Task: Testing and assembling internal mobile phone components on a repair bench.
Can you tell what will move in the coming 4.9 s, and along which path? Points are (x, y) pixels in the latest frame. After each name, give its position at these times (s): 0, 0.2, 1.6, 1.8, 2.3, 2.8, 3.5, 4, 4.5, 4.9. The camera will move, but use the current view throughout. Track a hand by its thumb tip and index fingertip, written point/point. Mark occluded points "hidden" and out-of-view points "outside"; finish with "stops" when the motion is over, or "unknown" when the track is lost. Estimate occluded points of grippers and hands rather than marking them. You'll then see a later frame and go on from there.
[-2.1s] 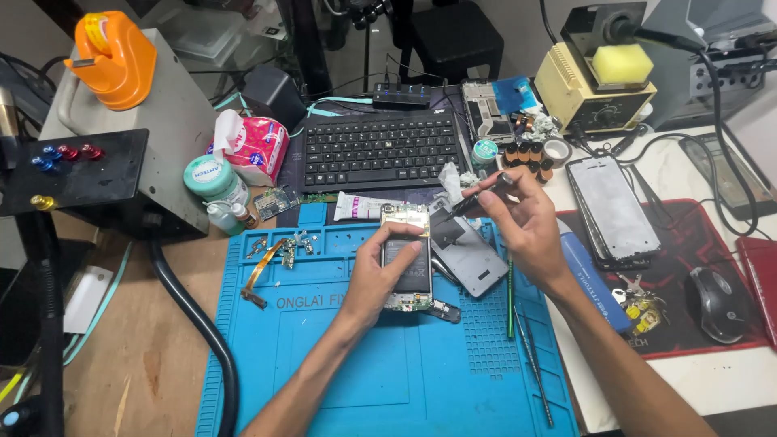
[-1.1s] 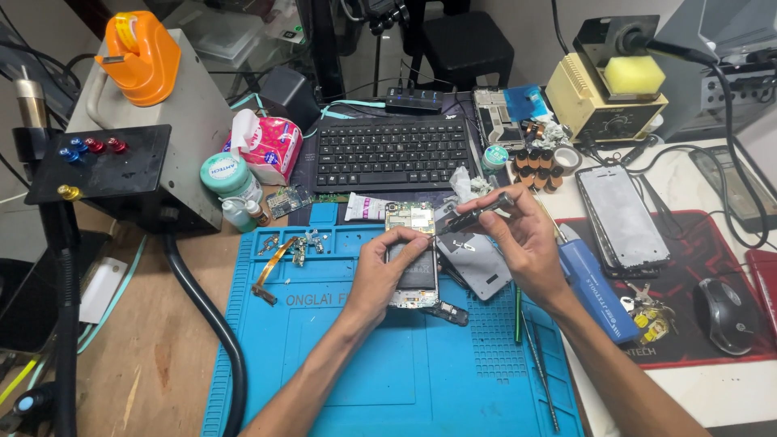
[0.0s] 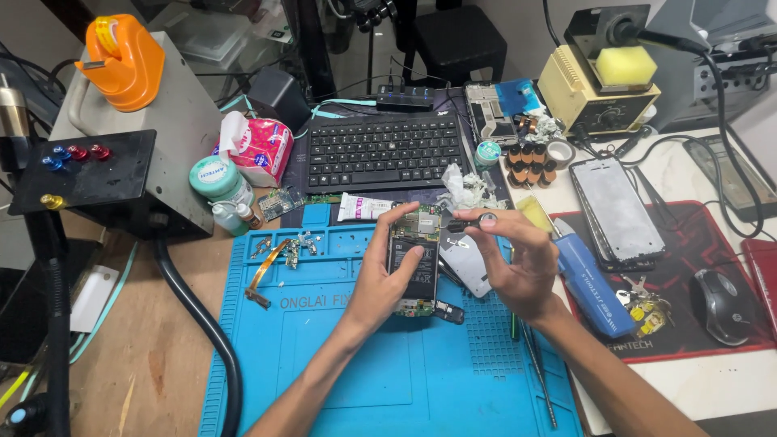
opened smartphone with exposed battery: (414, 260) (415, 261) (417, 268) (415, 268) (414, 267) (420, 270) (397, 257) stops
black precision screwdriver: (467, 223) (466, 223) (470, 229) (468, 239) (462, 238) (464, 246) (452, 248) (439, 267) stops
left hand: (419, 247)/(418, 202) (422, 249)/(420, 202) (425, 253)/(407, 198) (418, 255)/(407, 217) (415, 252)/(407, 221) (428, 254)/(422, 221) (396, 235)/(390, 213) (393, 237)/(392, 202) stops
right hand: (468, 230)/(484, 222) (466, 229)/(484, 220) (475, 232)/(492, 227) (466, 239)/(493, 236) (475, 239)/(489, 245) (458, 247)/(489, 241) (440, 250)/(435, 221) (429, 265)/(410, 243) stops

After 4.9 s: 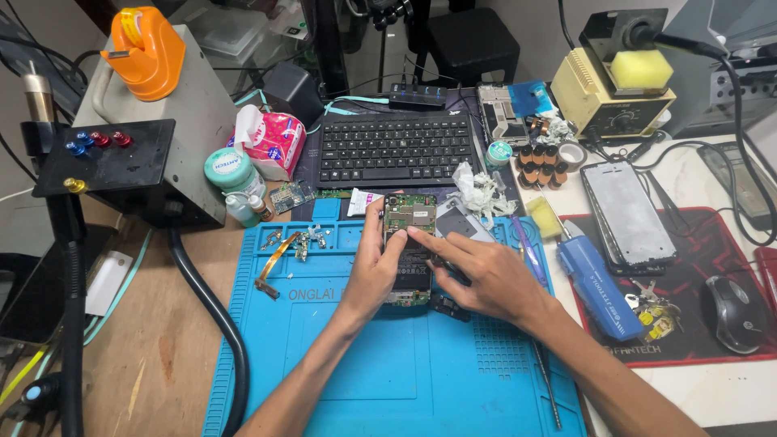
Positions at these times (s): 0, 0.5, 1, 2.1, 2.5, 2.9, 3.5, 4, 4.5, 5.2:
opened smartphone with exposed battery: (408, 250) (407, 249) (403, 249) (411, 255) (413, 256) (412, 256) (419, 263) (421, 263) (430, 269) (430, 273)
black precision screwdriver: (446, 267) (446, 267) (447, 265) (488, 237) (481, 240) (482, 235) (486, 242) (488, 237) stops
tiny metal connector bracket: hidden hidden hidden (465, 238) (463, 242) (467, 238) (439, 230) (439, 230) hidden hidden
left hand: (399, 233)/(400, 193) (402, 242)/(401, 194) (399, 237)/(396, 193) (405, 242)/(401, 205) (406, 243)/(403, 205) (412, 247)/(410, 208) (428, 257)/(426, 216) (427, 249)/(430, 217) (431, 251)/(441, 220) (417, 232)/(433, 240)
right hand: (434, 264)/(414, 237) (434, 266)/(411, 233) (433, 266)/(421, 246) (485, 244)/(481, 231) (475, 249)/(472, 236) (465, 249)/(471, 230) (452, 236)/(448, 227) (451, 230)/(444, 221) (442, 235)/(448, 220) (446, 230)/(451, 216)

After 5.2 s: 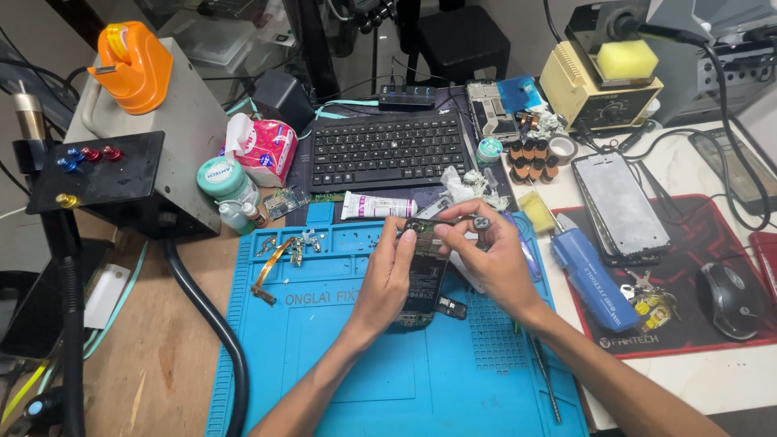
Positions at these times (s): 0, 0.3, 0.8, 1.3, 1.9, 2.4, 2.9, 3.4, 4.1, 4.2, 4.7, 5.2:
black precision screwdriver: (481, 232) (479, 230) (474, 232) (477, 211) (485, 189) (485, 222) (488, 191) (491, 191) (477, 206) stops
left hand: (407, 233)/(424, 241) (408, 231)/(427, 237) (404, 235)/(423, 238) (406, 232)/(409, 239) (406, 237)/(415, 222) (402, 235)/(410, 218) (402, 235)/(410, 218) (400, 238)/(404, 209) (440, 250)/(437, 239) (437, 247)/(437, 243) stops
right hand: (435, 230)/(440, 216) (436, 234)/(444, 212) (437, 241)/(438, 230) (473, 207)/(456, 205) (484, 197)/(474, 193) (476, 227)/(472, 227) (483, 194)/(470, 183) (474, 199)/(476, 187) (482, 203)/(478, 191) (478, 207)/(473, 194) stops

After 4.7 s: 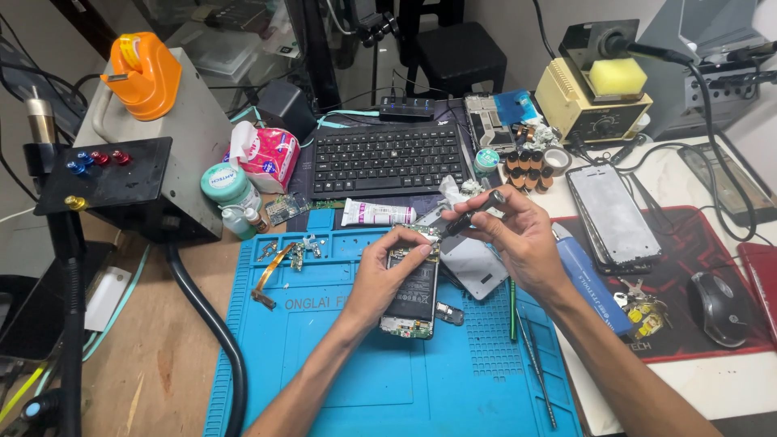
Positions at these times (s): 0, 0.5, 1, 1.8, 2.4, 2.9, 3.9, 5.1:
opened smartphone with exposed battery: (410, 285) (411, 285) (410, 282) (406, 278) (426, 291) (425, 293) (424, 297) (394, 266)
black precision screwdriver: (470, 216) (470, 217) (469, 217) (462, 217) (457, 243) (451, 244) (452, 245) (467, 228)
left hand: (432, 251)/(434, 247) (430, 249)/(434, 246) (424, 243)/(429, 243) (416, 238)/(420, 240) (439, 255)/(426, 213) (436, 252)/(442, 232) (436, 247)/(444, 244) (391, 229)/(395, 218)
right hand: (471, 215)/(466, 204) (471, 216)/(466, 205) (469, 217)/(464, 206) (455, 220)/(461, 203) (448, 255)/(468, 238) (445, 255)/(460, 243) (445, 250)/(453, 246) (470, 228)/(469, 200)

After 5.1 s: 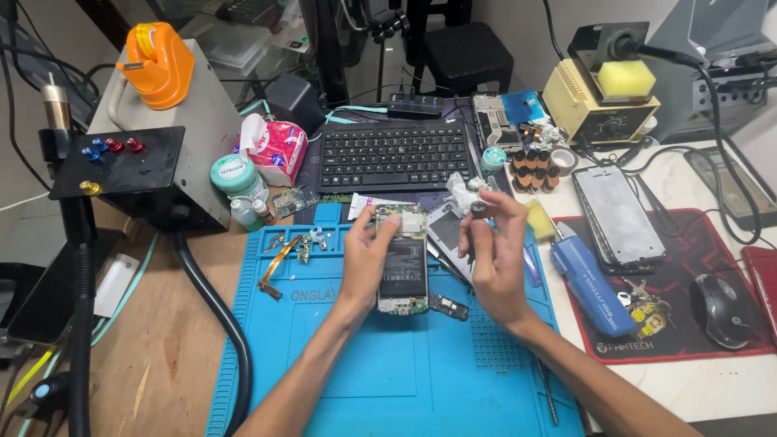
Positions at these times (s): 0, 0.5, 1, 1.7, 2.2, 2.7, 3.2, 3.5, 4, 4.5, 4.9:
opened smartphone with exposed battery: (402, 260) (392, 228) (437, 275) (389, 244) (384, 241) (380, 240) (407, 253) (407, 257) (408, 258) (418, 262) (417, 262)
black precision screwdriver: (476, 223) (453, 242) (475, 221) (455, 272) (437, 289) (432, 308) (474, 229) (466, 242) (481, 234) (473, 244) (472, 247)
small black phone speaker module: (448, 306) (448, 306) (448, 306) (448, 306) (425, 302) (420, 311) (432, 229) (428, 229) (435, 211) (432, 215) (428, 214)
left hand: (400, 223)/(404, 212) (366, 204)/(358, 210) (452, 266)/(453, 253) (391, 221)/(386, 215) (385, 217)/(378, 213) (381, 216)/(373, 211) (404, 227)/(401, 220) (415, 228)/(403, 222) (416, 231)/(407, 223) (436, 241)/(431, 224) (434, 242)/(429, 224)
right hand: (478, 223)/(479, 195) (420, 251)/(425, 255) (444, 243)/(447, 231) (443, 292)/(438, 283) (435, 314)/(425, 287) (429, 322)/(417, 310) (443, 242)/(452, 237) (439, 245)/(440, 220) (456, 229)/(452, 216) (453, 236)/(446, 224) (456, 235)/(445, 223)

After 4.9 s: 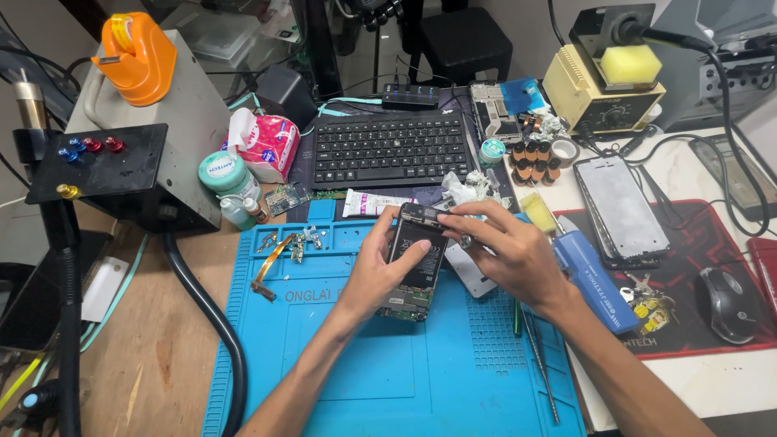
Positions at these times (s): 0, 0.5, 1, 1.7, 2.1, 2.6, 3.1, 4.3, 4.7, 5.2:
opened smartphone with exposed battery: (414, 262) (410, 260) (413, 264) (406, 261) (409, 262) (415, 267) (414, 269) (420, 293) (409, 288) (412, 297)
black precision screwdriver: (471, 245) (499, 219) (484, 225) (467, 251) (472, 244) (468, 246) (466, 248) (470, 235) (473, 225) (462, 236)
small black phone speaker module: (424, 216) (476, 197) (442, 222) (416, 234) (426, 221) (425, 223) (425, 227) (439, 250) (426, 238) (432, 246)
left hand: (431, 242)/(426, 223) (423, 239)/(413, 201) (435, 239)/(437, 239) (418, 233)/(414, 245) (417, 243)/(400, 192) (426, 251)/(425, 217) (422, 236)/(425, 223) (422, 237)/(421, 255) (406, 221)/(407, 241) (418, 226)/(416, 247)
right hand: (454, 233)/(443, 221) (471, 214)/(478, 200) (445, 233)/(453, 230) (452, 247)/(446, 240) (454, 239)/(450, 227) (451, 241)/(444, 225) (451, 245)/(439, 229) (438, 249)/(435, 252) (455, 226)/(448, 244) (447, 244)/(458, 271)

